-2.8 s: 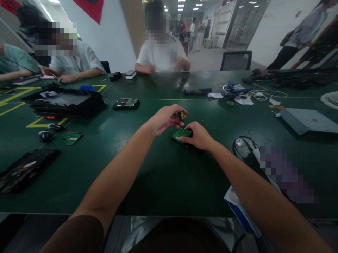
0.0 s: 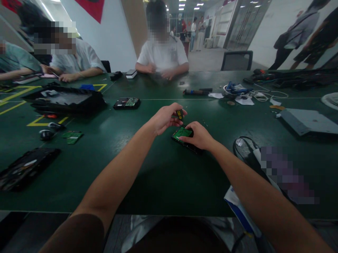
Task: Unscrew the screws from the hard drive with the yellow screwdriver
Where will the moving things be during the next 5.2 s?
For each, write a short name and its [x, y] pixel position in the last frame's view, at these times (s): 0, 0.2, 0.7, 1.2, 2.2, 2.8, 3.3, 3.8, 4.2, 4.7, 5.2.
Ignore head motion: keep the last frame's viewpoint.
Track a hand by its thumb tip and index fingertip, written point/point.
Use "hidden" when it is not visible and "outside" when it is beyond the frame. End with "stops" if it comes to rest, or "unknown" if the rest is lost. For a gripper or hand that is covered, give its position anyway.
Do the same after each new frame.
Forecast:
yellow and black screwdriver: [180, 115] [180, 116] [178, 111] [181, 113] [173, 108] [171, 114] [174, 125] [174, 127] stops
left hand: [182, 106]/[185, 112] [183, 107]/[185, 113] [183, 111]/[184, 113] [187, 115]/[185, 112] [180, 108]/[177, 107] [173, 115]/[176, 115] [178, 128]/[176, 129] [179, 131]/[177, 133] stops
right hand: [180, 138]/[185, 130] [180, 138]/[184, 130] [180, 138]/[185, 130] [180, 138]/[185, 130] [180, 138]/[185, 130] [187, 127]/[188, 126] [211, 121]/[212, 123] [208, 125]/[208, 126] [211, 123]/[210, 124] [202, 120]/[204, 116] [202, 119]/[201, 117]

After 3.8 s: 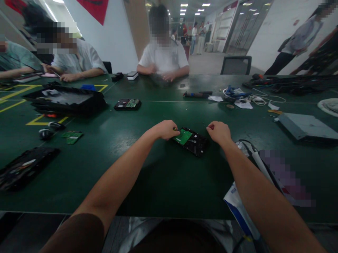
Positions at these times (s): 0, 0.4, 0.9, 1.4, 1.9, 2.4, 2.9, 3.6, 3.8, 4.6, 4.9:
yellow and black screwdriver: [174, 129] [174, 129] [174, 129] [174, 130] hidden hidden hidden [181, 133] stops
black hard drive with green circuit board: [190, 141] [190, 142] [190, 141] [190, 141] [191, 141] [191, 142] [197, 147] stops
left hand: [180, 133]/[178, 134] [180, 133]/[177, 135] [180, 134]/[177, 135] [180, 134]/[177, 134] [181, 135]/[177, 136] [183, 132]/[180, 134] [188, 137]/[187, 135] stops
right hand: [208, 128]/[208, 128] [211, 126]/[210, 127] [202, 123]/[204, 119] [203, 121]/[201, 119] [199, 125]/[199, 123] [198, 132]/[195, 131] [196, 129]/[195, 128] [191, 133]/[189, 132] [190, 133]/[188, 133] [189, 134]/[189, 135] [191, 131]/[192, 131]

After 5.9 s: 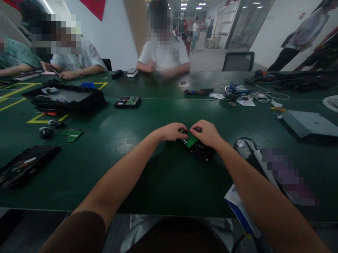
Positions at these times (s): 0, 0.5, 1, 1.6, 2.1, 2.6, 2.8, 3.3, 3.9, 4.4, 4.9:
left hand: [188, 138]/[188, 133] [189, 138]/[188, 133] [189, 138]/[189, 133] [189, 138]/[189, 133] [190, 138]/[189, 133] [190, 138]/[189, 133] [189, 138]/[189, 133] [188, 146]/[188, 132] [186, 148]/[189, 132] [186, 148]/[188, 132] [185, 145]/[187, 131]
right hand: [191, 129]/[191, 130] [191, 130]/[192, 132] [193, 128]/[193, 130] [192, 131]/[192, 132] [192, 130]/[193, 131] [192, 130]/[192, 132] [192, 131]/[192, 132] [191, 131]/[190, 131] [193, 143]/[190, 130] stops

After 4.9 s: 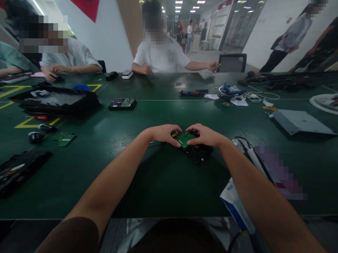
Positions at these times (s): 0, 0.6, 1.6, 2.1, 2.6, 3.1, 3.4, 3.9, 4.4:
yellow and black screwdriver: [174, 134] [175, 133] [175, 134] [177, 133] [175, 131] [174, 132] [168, 112] [170, 105] [171, 104]
left hand: [180, 146]/[182, 132] [182, 144]/[181, 134] [182, 146]/[181, 134] [182, 148]/[181, 133] [182, 146]/[178, 132] [181, 143]/[178, 131] [175, 116]/[175, 108] [175, 108]/[173, 97] [175, 108]/[172, 96]
right hand: [188, 143]/[185, 131] [188, 143]/[186, 131] [188, 139]/[188, 131] [191, 132]/[188, 134] [184, 137]/[185, 132] [184, 138]/[186, 131] [184, 139]/[186, 131] [184, 139]/[186, 131] [183, 142]/[186, 131]

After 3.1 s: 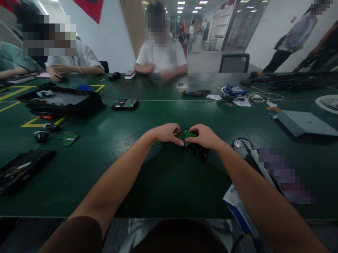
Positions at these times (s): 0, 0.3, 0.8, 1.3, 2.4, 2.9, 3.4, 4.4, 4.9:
yellow and black screwdriver: [176, 132] [171, 112] [173, 106] [173, 105] [178, 109] [179, 109] [180, 110] stops
left hand: [183, 143]/[180, 132] [177, 116]/[177, 108] [178, 109]/[176, 97] [178, 108]/[175, 96] [183, 113]/[181, 101] [183, 114]/[182, 101] [185, 116]/[185, 102] [187, 118]/[186, 103] [189, 113]/[191, 105]

